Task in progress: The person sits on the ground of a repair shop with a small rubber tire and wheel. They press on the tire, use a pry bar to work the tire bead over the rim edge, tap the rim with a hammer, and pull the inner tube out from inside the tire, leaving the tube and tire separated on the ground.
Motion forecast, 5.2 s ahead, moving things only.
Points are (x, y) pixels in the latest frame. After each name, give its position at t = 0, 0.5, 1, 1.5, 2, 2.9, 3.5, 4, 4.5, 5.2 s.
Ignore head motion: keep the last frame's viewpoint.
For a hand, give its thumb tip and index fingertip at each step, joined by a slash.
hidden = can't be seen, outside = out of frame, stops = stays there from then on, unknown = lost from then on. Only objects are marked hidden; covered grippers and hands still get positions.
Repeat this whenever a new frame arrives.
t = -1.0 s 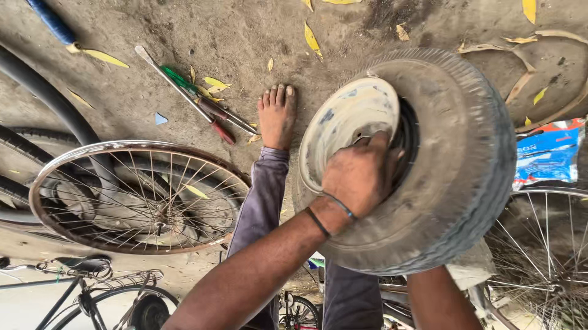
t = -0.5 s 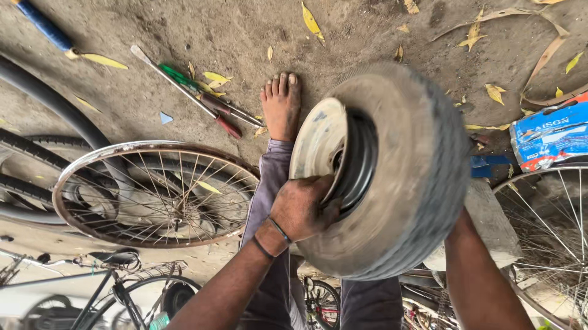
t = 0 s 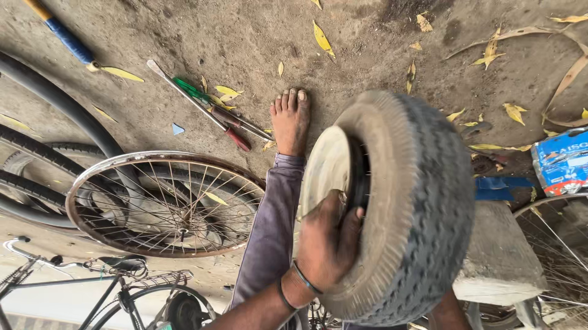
small rubber tire with metal rim: (384, 206) (422, 178) (370, 200) (394, 205) (395, 191) (407, 181) (268, 49) (286, 59) (319, 13) (319, 13)
black inner tube with blue stripe: hidden hidden (450, 151) (481, 154) (479, 129) (483, 152) (428, 160) (438, 155) (357, 116) (344, 30)
left hand: (358, 205)/(342, 193) (394, 172)/(378, 160) (342, 182)/(327, 183) (362, 195)/(346, 193) (370, 159)/(350, 158) (392, 116)/(372, 115) (134, 46)/(167, 13) (220, 94)/(247, 88) (291, 142)/(291, 133) (212, 107)/(211, 113)
right hand: (410, 212)/(406, 218) (474, 133)/(462, 140) (384, 184)/(377, 187) (421, 161)/(411, 164) (418, 142)/(407, 144) (393, 171)/(386, 170) (405, 185)/(395, 183) (416, 199)/(412, 160) (337, 200)/(345, 182) (299, 234)/(299, 233)

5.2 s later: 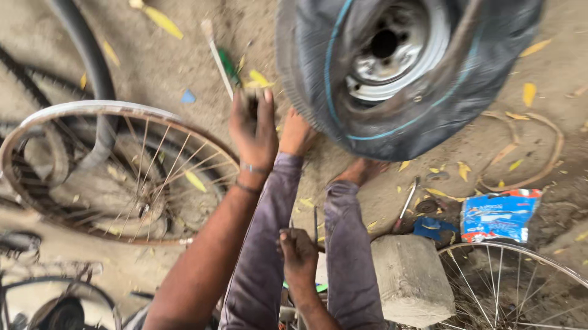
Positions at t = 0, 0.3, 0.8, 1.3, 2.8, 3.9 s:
black inner tube with blue stripe: (409, 69) (399, 65) (377, 70) (378, 81) (401, 91) (428, 44)
left hand: (270, 89)/(264, 94) (399, 132)/(386, 105) (406, 111)/(381, 79) (345, 60)/(324, 37) (344, 89)/(337, 93) (353, 8)/(363, 6)
right hand: (282, 232)/(281, 231) (270, 238)/(277, 235) (259, 234)/(267, 230) (267, 225)/(266, 227) (267, 225)/(266, 229) (289, 215)/(285, 214)

